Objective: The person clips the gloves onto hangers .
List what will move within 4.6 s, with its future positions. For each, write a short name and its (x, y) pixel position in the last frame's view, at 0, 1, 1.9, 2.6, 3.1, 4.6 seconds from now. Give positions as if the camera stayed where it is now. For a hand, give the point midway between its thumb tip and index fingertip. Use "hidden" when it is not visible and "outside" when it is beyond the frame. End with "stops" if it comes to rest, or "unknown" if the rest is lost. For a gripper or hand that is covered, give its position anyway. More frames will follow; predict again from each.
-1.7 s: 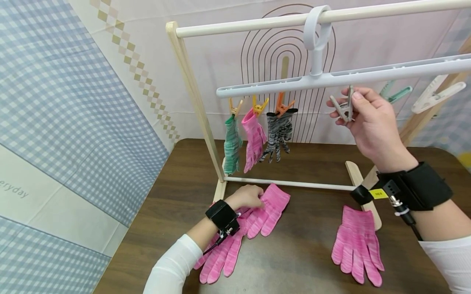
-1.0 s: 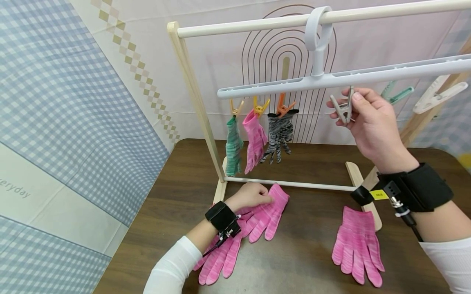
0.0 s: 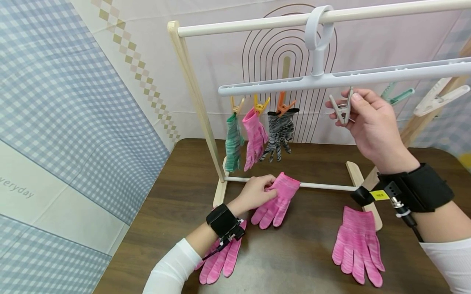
pink knit glove: (277, 200) (288, 186) (297, 178) (306, 173) (312, 172) (318, 167)
left hand: (278, 189) (285, 179) (293, 169) (301, 165) (306, 163) (313, 157)

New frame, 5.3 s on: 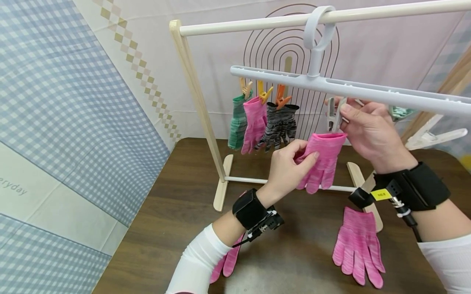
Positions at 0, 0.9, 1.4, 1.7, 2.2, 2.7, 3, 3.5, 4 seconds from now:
left hand: (316, 152) (319, 151) (317, 149) (317, 148) (315, 148) (311, 152) (309, 153) stops
right hand: (343, 100) (347, 112) (346, 112) (344, 115) (343, 116) (345, 120) (349, 121) (358, 124) (367, 123)

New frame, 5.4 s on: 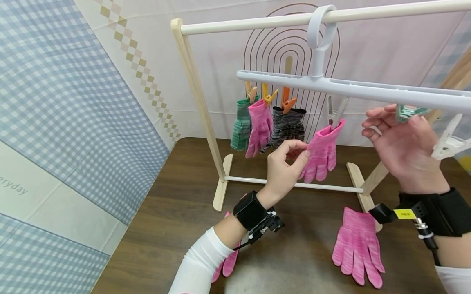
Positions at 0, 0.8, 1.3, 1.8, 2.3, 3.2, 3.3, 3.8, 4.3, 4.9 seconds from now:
mint green clothes peg: (408, 112) (378, 131) (375, 132) (375, 132) (375, 132) (373, 129) (373, 129) (375, 132) (371, 134) (370, 135)
left hand: (309, 150) (308, 151) (307, 151) (307, 153) (307, 154) (298, 151) (296, 151) (283, 155) (269, 159) (260, 173)
right hand: (395, 116) (390, 125) (389, 125) (388, 121) (388, 122) (387, 120) (388, 120) (389, 121) (385, 123) (382, 123)

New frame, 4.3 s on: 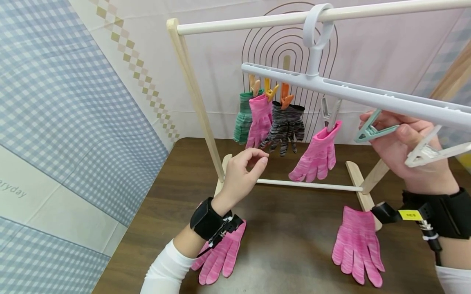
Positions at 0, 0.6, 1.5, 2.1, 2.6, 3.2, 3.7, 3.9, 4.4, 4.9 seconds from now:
left hand: (268, 158) (260, 172) (246, 202) (241, 213) (234, 220) (228, 219) (225, 222) (226, 222) (226, 220) (233, 219)

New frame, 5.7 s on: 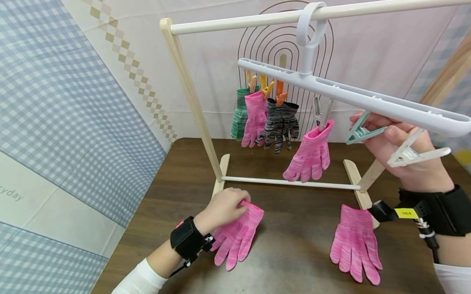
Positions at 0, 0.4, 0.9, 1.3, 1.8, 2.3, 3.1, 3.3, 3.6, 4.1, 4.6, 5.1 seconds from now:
pink knit glove: (238, 232) (249, 226) (260, 222) (268, 215) (284, 211) (297, 207) (312, 197) (316, 195) (319, 194) (321, 196) (324, 196) (328, 199)
pale grey plastic clip hanger: (306, 80) (305, 81) (306, 81) (306, 82) (306, 82) (306, 83) (306, 83) (306, 84) (306, 84) (306, 87) (305, 89) (304, 93)
mint green clothes peg: (361, 131) (360, 133) (359, 134) (358, 134) (358, 135) (358, 135) (358, 138) (358, 139) (357, 140) (357, 146) (355, 152) (354, 158)
left hand: (248, 205) (257, 200) (267, 198) (274, 196) (287, 191) (298, 185) (313, 174) (317, 172) (320, 171) (322, 171) (326, 171) (331, 172)
right hand: (372, 120) (372, 122) (371, 123) (370, 123) (369, 124) (370, 125) (369, 126) (370, 127) (371, 128) (369, 135) (367, 139) (366, 145)

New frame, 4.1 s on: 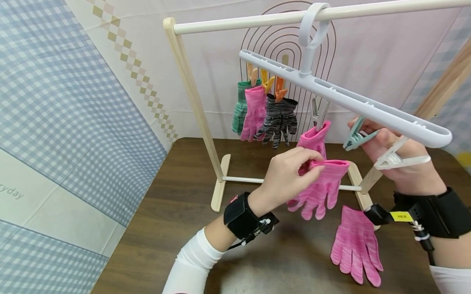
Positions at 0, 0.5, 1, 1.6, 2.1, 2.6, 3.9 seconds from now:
pink knit glove: (322, 187) (325, 187) (330, 188) (332, 184) (333, 178) (333, 180) (331, 173)
mint green clothes peg: (356, 137) (354, 143) (353, 148) (352, 146) (352, 144) (351, 146) (347, 143)
left hand: (322, 164) (327, 164) (332, 165) (336, 163) (336, 164) (335, 166) (329, 161)
right hand: (368, 126) (366, 129) (366, 135) (362, 136) (363, 139) (366, 142) (375, 132)

